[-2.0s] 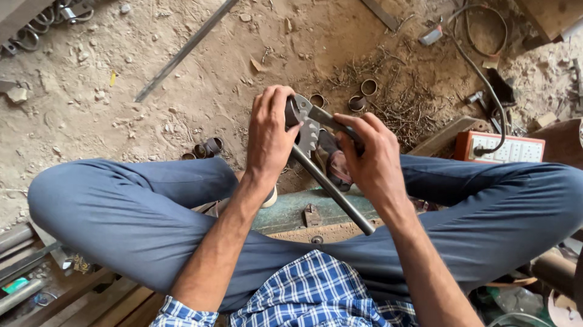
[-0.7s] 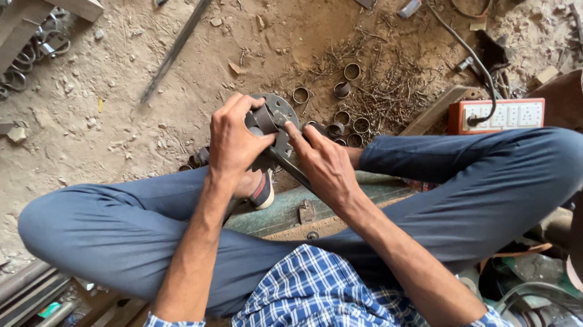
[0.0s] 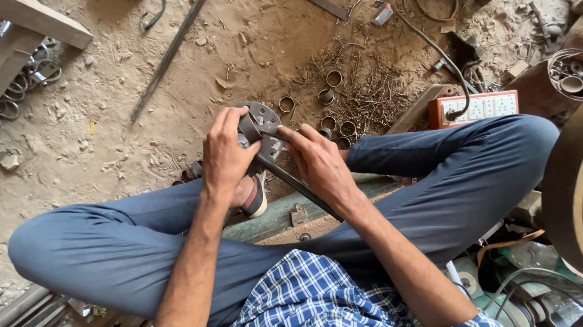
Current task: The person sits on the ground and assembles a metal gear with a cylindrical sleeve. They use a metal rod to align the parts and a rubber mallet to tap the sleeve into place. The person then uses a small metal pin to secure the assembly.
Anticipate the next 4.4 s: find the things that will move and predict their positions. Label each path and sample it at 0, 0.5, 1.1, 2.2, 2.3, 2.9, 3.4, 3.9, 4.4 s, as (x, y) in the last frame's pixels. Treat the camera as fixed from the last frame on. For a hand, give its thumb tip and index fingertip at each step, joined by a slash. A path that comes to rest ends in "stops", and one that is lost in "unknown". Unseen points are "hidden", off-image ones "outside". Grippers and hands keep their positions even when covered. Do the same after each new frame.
flat steel scraper chisel: (276, 133) (290, 132) (285, 128) (274, 127) (270, 128) (272, 133) (275, 129) (274, 135) (277, 127)
right hand: (287, 146)/(281, 125) (292, 150)/(276, 122) (293, 143)/(288, 120) (291, 147)/(273, 118) (294, 148)/(274, 117) (292, 156)/(270, 125) (293, 152)/(277, 126) (288, 158)/(269, 128) (291, 144)/(282, 120)

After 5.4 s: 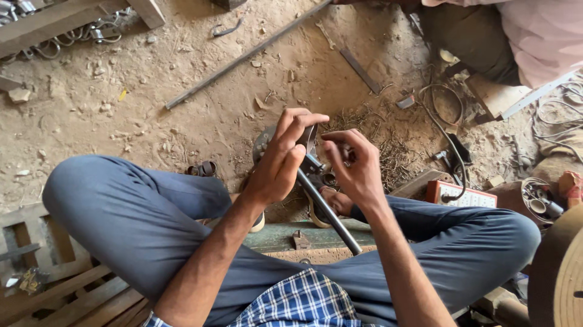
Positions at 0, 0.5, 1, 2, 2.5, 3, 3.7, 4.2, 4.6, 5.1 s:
short metal ring sleeve: (308, 138) (321, 144) (318, 142) (309, 138) (303, 136) (299, 141) stops
flat steel scraper chisel: (346, 154) hidden hidden hidden (322, 164) (342, 147) (324, 123) (327, 130) (328, 164) (321, 147)
left hand: (300, 149)/(322, 118) (319, 162)/(336, 128) (311, 144)/(332, 125) (298, 126)/(317, 116) (318, 156)/(308, 120) (310, 161)/(303, 125) (308, 162)/(308, 128) (304, 163)/(310, 128) (306, 160)/(303, 127) (305, 159)/(300, 128)
right hand: (328, 145)/(327, 136) (326, 147)/(327, 146) (325, 147)/(327, 140) (341, 136)/(328, 140) (311, 170)/(317, 155) (339, 153)/(341, 141) (316, 126)/(332, 119) (322, 131)/(335, 122) (323, 168)/(324, 152) (328, 170)/(320, 137)

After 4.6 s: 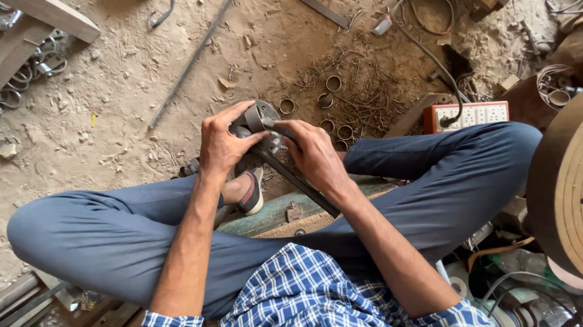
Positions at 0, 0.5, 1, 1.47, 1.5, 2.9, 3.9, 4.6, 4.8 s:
flat steel scraper chisel: (284, 132) (276, 116) (271, 116) (271, 119) (271, 119) (268, 119) (273, 115) (267, 120) (267, 118)
right hand: (281, 138)/(276, 120) (292, 137)/(271, 106) (288, 129)/(274, 115) (284, 146)/(269, 114) (284, 147)/(269, 115) (280, 137)/(266, 120) (278, 128)/(275, 125) (274, 133)/(268, 124) (279, 136)/(270, 126)

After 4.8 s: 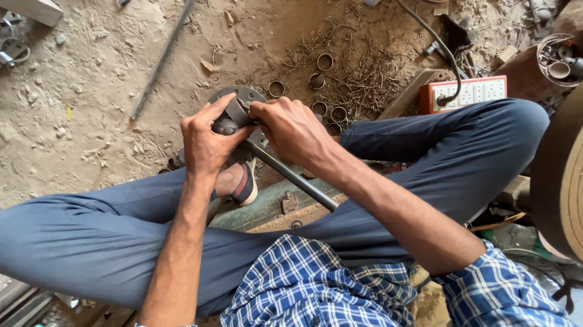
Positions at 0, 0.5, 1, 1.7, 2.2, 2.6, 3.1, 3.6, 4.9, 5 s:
short metal ring sleeve: (238, 111) (241, 117) (244, 116) (243, 123) (240, 123) (228, 112) (221, 110) (197, 99) (190, 83) (192, 85)
flat steel scraper chisel: (253, 110) (284, 127) (267, 121) (275, 129) (315, 78) (268, 128) (265, 135) (283, 136) (281, 213) (280, 219)
left hand: (253, 128)/(232, 94) (252, 138)/(236, 101) (256, 131)/(235, 102) (257, 137)/(237, 105) (255, 136)/(235, 105) (250, 123)/(216, 91) (242, 119)/(205, 89) (226, 100)/(180, 78) (215, 88)/(170, 71) (217, 89)/(165, 68)
right hand: (267, 129)/(257, 119) (283, 134)/(270, 114) (266, 135)/(256, 116) (272, 135)/(266, 113) (308, 86)/(310, 59) (270, 138)/(258, 114) (265, 139)/(259, 117) (274, 137)/(268, 112) (281, 217)/(274, 213) (279, 218)/(270, 213)

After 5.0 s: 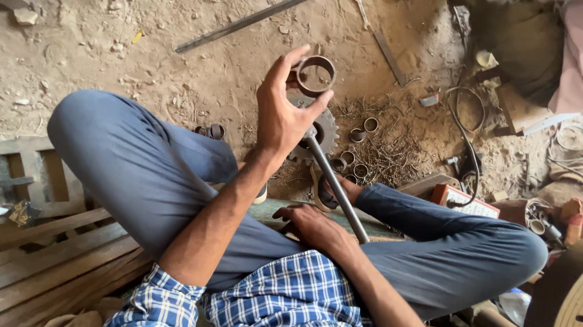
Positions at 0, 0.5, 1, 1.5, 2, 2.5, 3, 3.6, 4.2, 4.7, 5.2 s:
short metal ring sleeve: (315, 75) (314, 79) (304, 109) (306, 112) (307, 109) (307, 109) (308, 107) (309, 110) (306, 107) (311, 102) (314, 105)
metal-handled hammer: (332, 180) (329, 167) (359, 145) (333, 119) (360, 106) (363, 121) (374, 123) (366, 118) (340, 127) (357, 120) (359, 126)
left hand: (331, 90)/(307, 50) (321, 97)/(309, 64) (309, 125)/(290, 78) (312, 126)/(278, 72) (313, 127)/(298, 80) (319, 123)/(302, 99) (316, 126)/(306, 91) (317, 124)/(308, 98) (319, 122)/(308, 91) (319, 124)/(308, 91) (325, 126)/(311, 95)
right hand: (287, 224)/(279, 215) (323, 171)/(330, 149) (358, 163)/(362, 166) (336, 131)/(344, 133) (353, 126)/(360, 126) (357, 141)/(364, 138) (366, 144)/(370, 142) (356, 143)/(369, 136) (339, 140)/(347, 145) (350, 142)/(360, 147) (352, 149)/(364, 144)

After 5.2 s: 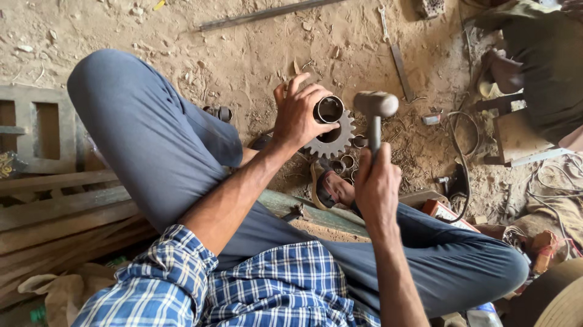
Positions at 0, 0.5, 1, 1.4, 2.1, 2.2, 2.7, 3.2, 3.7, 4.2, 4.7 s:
short metal ring sleeve: (329, 109) (331, 109) (329, 106) (323, 111) (326, 105) (324, 108) (323, 108) (325, 103) (327, 106) (323, 106) (316, 110)
metal-handled hammer: (374, 134) (367, 132) (361, 128) (363, 126) (376, 121) (361, 125) (358, 124) (365, 121) (368, 137) (359, 164) (351, 170)
left hand: (336, 131)/(328, 98) (343, 127)/(323, 94) (346, 129)/(318, 95) (328, 136)/(332, 96) (332, 127)/(328, 97) (334, 128)/(329, 97) (334, 126)/(327, 93) (338, 124)/(326, 88) (336, 125)/(324, 90) (337, 118)/(326, 79) (327, 123)/(318, 93)
right hand: (365, 153)/(376, 151) (361, 148)/(367, 151) (354, 147)/(366, 146) (357, 147)/(365, 154) (365, 138)/(371, 144) (361, 141)/(365, 149) (355, 138)/(361, 145) (362, 138)/(369, 147) (358, 154)/(369, 152) (354, 179)/(354, 184) (347, 187)/(349, 191)

